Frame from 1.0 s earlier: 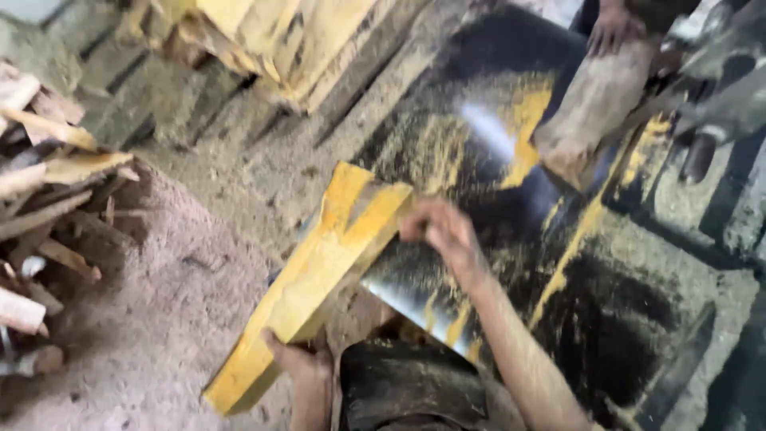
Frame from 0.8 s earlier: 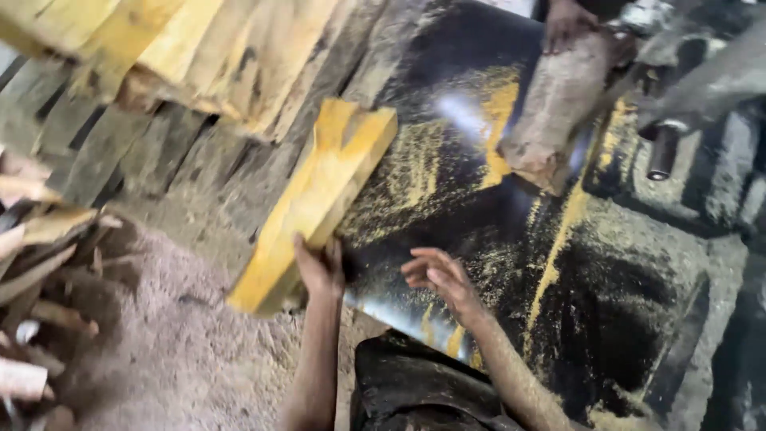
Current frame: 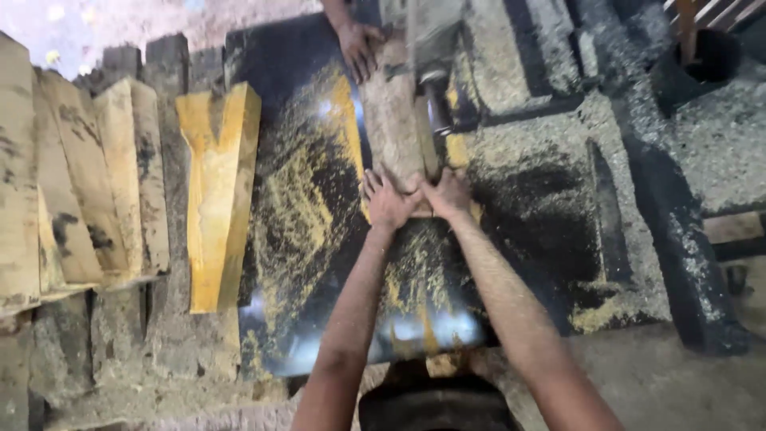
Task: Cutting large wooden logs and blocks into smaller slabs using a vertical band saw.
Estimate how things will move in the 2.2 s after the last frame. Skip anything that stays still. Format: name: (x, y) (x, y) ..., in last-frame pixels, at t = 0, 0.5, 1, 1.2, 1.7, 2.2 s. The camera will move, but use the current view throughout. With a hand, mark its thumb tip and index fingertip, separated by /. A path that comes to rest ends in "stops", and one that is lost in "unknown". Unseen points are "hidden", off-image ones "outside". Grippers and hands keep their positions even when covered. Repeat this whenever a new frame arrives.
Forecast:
grey-brown log: (396, 114) (406, 162) (374, 312) (332, 220) (320, 76) (320, 76)
thin wooden offcut strip: hidden hidden (417, 293) (421, 292) (434, 352) outside
left hand: (428, 193)/(380, 159) (431, 239)/(390, 209) (427, 387)/(406, 343) (367, 288)/(347, 262) (381, 352)/(377, 324) outside
right hand: (416, 178)/(447, 170) (413, 245)/(441, 228) (439, 352)/(454, 320) (430, 359)/(447, 314) (488, 376)/(469, 343) (461, 333)/(461, 324)

